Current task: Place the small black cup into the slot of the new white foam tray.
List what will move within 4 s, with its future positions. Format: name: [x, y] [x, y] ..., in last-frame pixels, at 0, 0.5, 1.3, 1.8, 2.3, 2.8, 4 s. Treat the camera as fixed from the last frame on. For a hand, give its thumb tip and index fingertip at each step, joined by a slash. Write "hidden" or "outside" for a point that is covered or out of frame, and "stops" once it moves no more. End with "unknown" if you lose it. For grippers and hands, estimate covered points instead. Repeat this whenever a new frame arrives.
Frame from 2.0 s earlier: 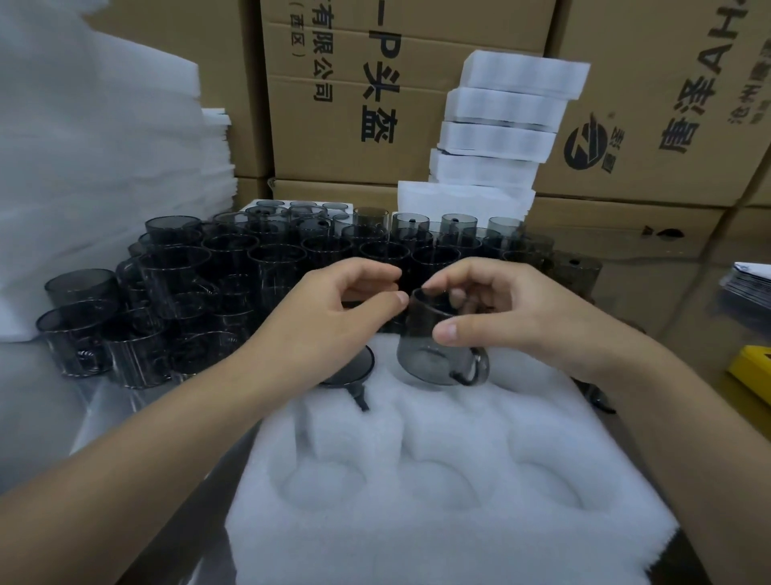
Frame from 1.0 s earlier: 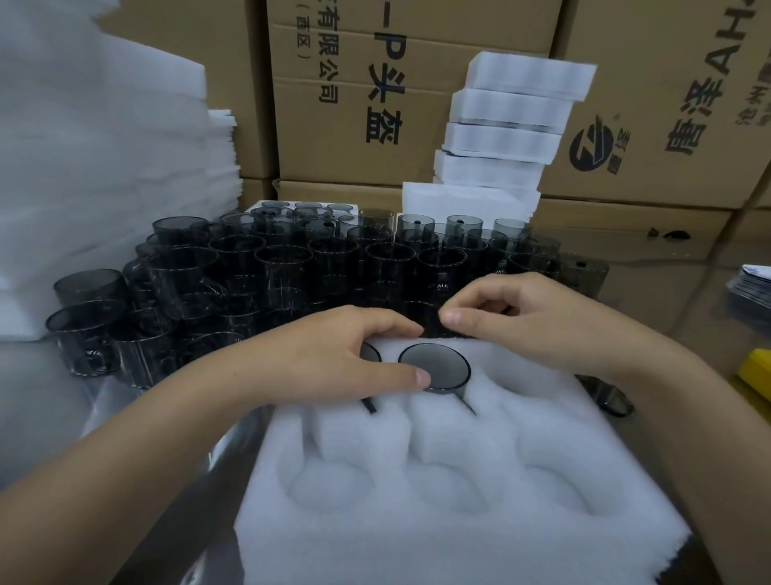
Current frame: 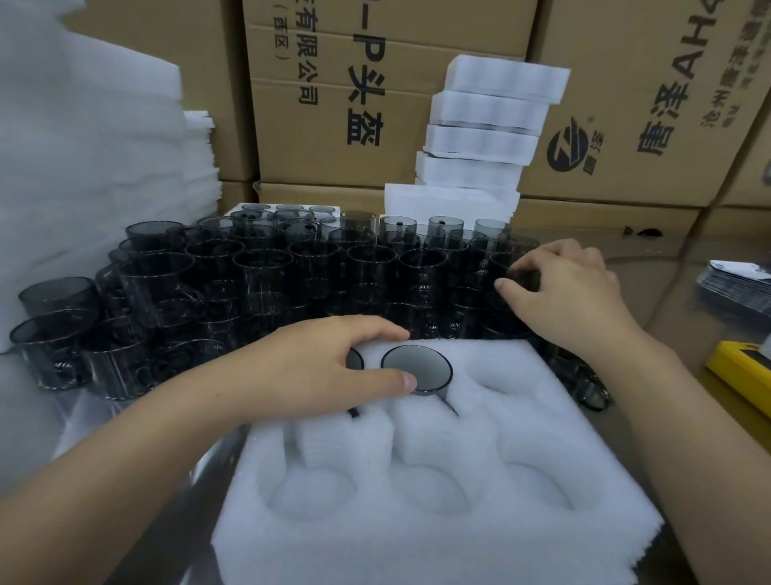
small smoky black glass cup: [511, 275] [519, 283] [412, 248] [389, 274] [396, 289] [392, 293] [406, 273]
left hand: [425, 381]/[432, 336] [430, 381]/[434, 339] [367, 249]/[386, 262] [390, 259]/[408, 274] [402, 290]/[415, 284] [399, 287]/[411, 275] [398, 259]/[426, 274]
right hand: [498, 273]/[510, 270] [476, 295]/[503, 274] [405, 295]/[428, 259] [407, 312]/[418, 286] [413, 312]/[432, 311] [402, 317]/[423, 214] [405, 318]/[415, 216]

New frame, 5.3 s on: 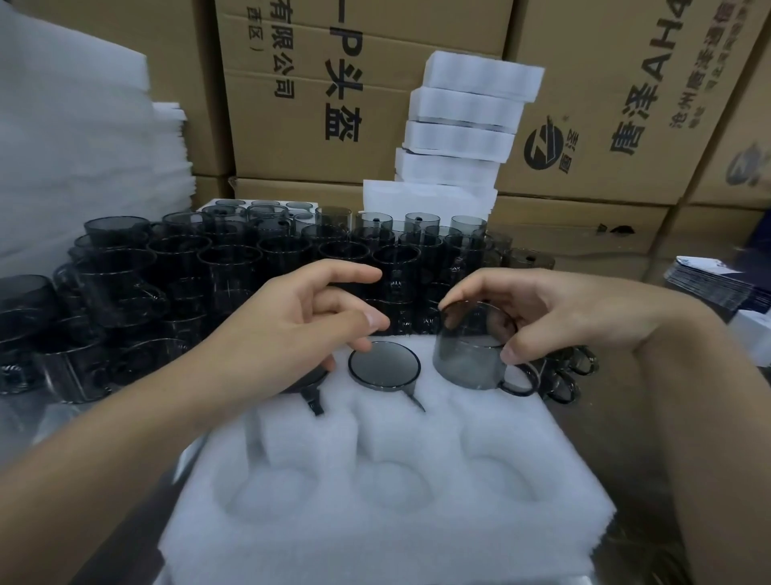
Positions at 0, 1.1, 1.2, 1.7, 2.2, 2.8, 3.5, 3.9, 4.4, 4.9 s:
small smoky black glass cup: [475, 346] [472, 365] [474, 363] [476, 366] [461, 365] [443, 373] stops
small smoky black glass cup: [396, 269] [396, 269] [396, 269] [396, 269] [396, 269] [396, 271] [390, 226] [352, 254] [349, 269] [344, 272]
left hand: [374, 312]/[390, 272] [408, 348]/[434, 296] [426, 395]/[461, 343] [448, 463]/[488, 378] [449, 453]/[478, 374] [329, 276]/[354, 286] [356, 276]/[361, 234] [322, 236]/[345, 249] [333, 277]/[355, 266] [329, 281]/[356, 270]
right hand: [503, 366]/[440, 319] [493, 379]/[436, 337] [476, 338]/[449, 334] [483, 356]/[489, 358] [479, 355]/[488, 359] [392, 296]/[387, 243] [401, 259]/[406, 213] [372, 311]/[362, 269] [377, 303]/[361, 239] [373, 303]/[363, 232]

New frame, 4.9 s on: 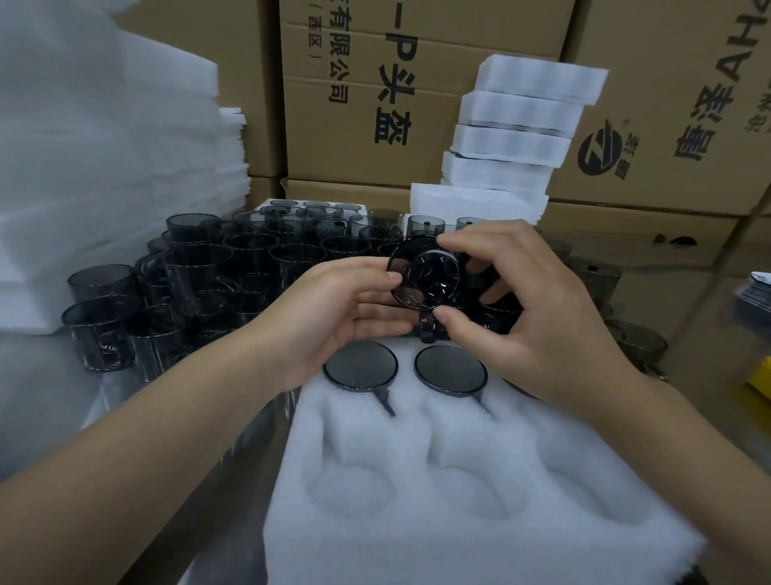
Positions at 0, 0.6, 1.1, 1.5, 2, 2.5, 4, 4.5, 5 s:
small smoky black glass cup: [424, 275] [430, 277] [435, 267] [431, 275] [427, 272] [443, 280] [351, 434] [353, 464] [354, 464]
left hand: [397, 283]/[424, 273] [409, 285]/[413, 258] [420, 279]/[401, 256] [410, 251]/[425, 269] [400, 273]/[422, 260] [410, 279]/[437, 253] [287, 411]/[279, 401] unknown
right hand: [443, 306]/[437, 236] [449, 309]/[438, 233] [454, 304]/[442, 229] [456, 296]/[445, 223] [449, 307]/[442, 231] [468, 319]/[425, 229] [363, 514]/[385, 440] [376, 519]/[339, 418] [382, 511]/[335, 423]

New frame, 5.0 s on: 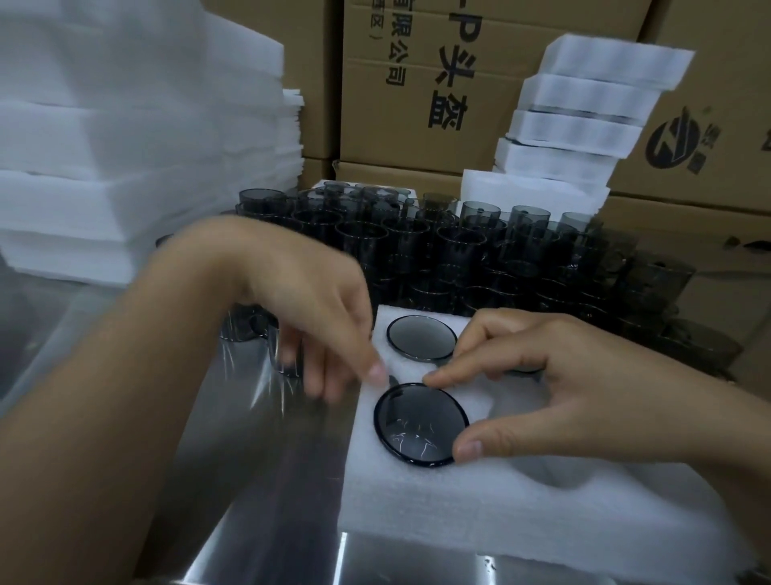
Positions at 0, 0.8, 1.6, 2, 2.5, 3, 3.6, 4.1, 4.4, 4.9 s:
small smoky black glass cup: hidden [285, 246] [521, 276] [519, 275] [517, 279] [519, 280] [518, 284] [517, 282] [532, 277] [528, 280]
left hand: [381, 384]/[343, 382] [305, 225]/[290, 230] [512, 307]/[503, 294] [516, 325]/[500, 193] [520, 322]/[514, 241] [520, 325]/[505, 247] [512, 331]/[505, 235] [517, 329]/[504, 239] [519, 296]/[502, 241] [475, 255]/[481, 286]
right hand: [461, 460]/[407, 384] [516, 261]/[480, 305] [548, 235]/[517, 250] [543, 246]/[521, 234] [549, 249]/[516, 242] [536, 245]/[512, 252] [541, 255]/[514, 233] [538, 252]/[517, 239] [554, 229]/[528, 241] [569, 209]/[500, 254]

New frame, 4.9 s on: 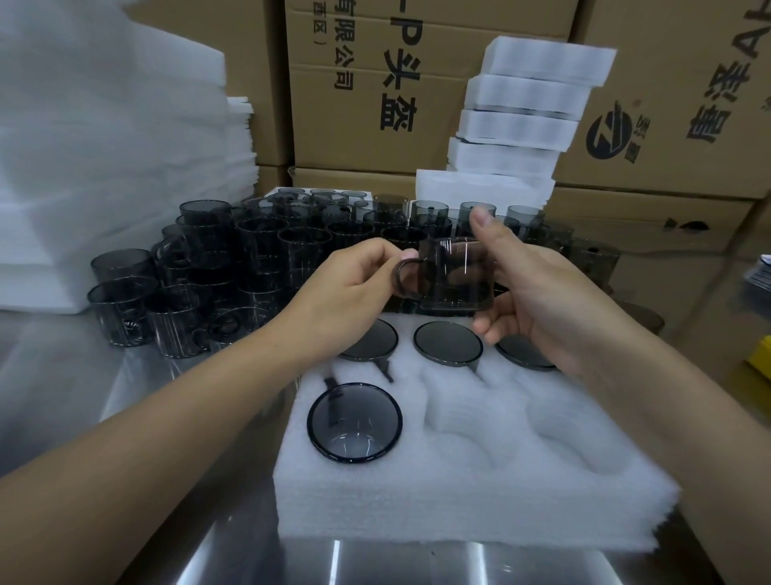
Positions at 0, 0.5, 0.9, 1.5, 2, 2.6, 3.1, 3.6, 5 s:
small smoky black glass cup: [454, 274] [453, 277] [468, 305] [481, 389] [476, 411] [474, 414] [471, 424] stops
left hand: [410, 253]/[418, 282] [439, 291]/[443, 264] [438, 320]/[445, 237] [411, 298]/[452, 273] [441, 332]/[458, 290] [440, 408]/[453, 307] [439, 437]/[482, 335] [434, 435]/[469, 311] [444, 259]/[432, 221]
right hand: [477, 205]/[433, 251] [465, 223]/[438, 255] [487, 306]/[447, 269] [499, 433]/[471, 347] [507, 488]/[458, 380] [481, 355]/[435, 277] [479, 413]/[421, 319] [548, 270]/[531, 276] [487, 237]/[519, 240]

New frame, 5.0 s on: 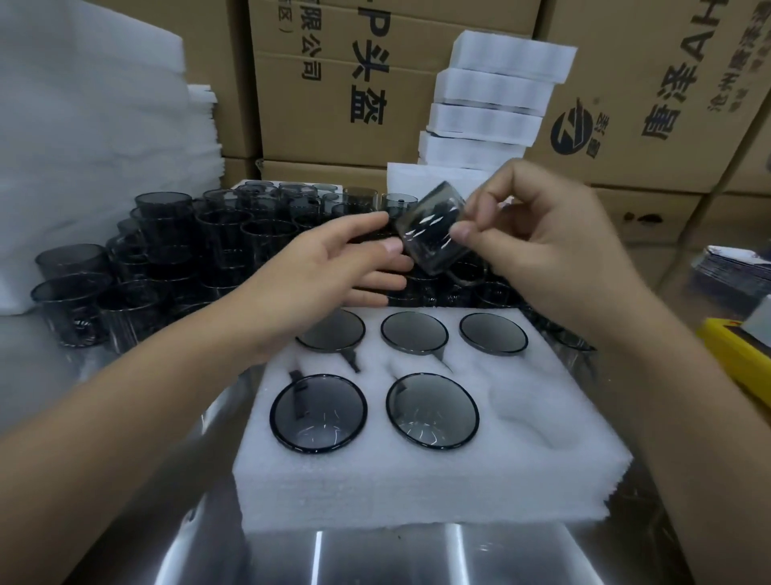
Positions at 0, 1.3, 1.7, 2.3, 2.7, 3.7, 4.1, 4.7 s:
small smoky black glass cup: [435, 228] [403, 248] [394, 250] [400, 246] [410, 241] [417, 257] [473, 272] [540, 388]
left hand: [408, 248]/[397, 212] [370, 224]/[397, 241] [375, 255]/[403, 249] [369, 228]/[398, 247] [359, 219]/[398, 247] [395, 274]/[407, 252] [414, 264]/[421, 253] [426, 274]/[439, 259]
right hand: [449, 226]/[479, 229] [409, 273]/[420, 231] [400, 282]/[411, 206] [400, 265]/[417, 199] [426, 239]/[427, 187] [426, 288]/[410, 194] [499, 291]/[445, 222] [592, 452]/[494, 364]

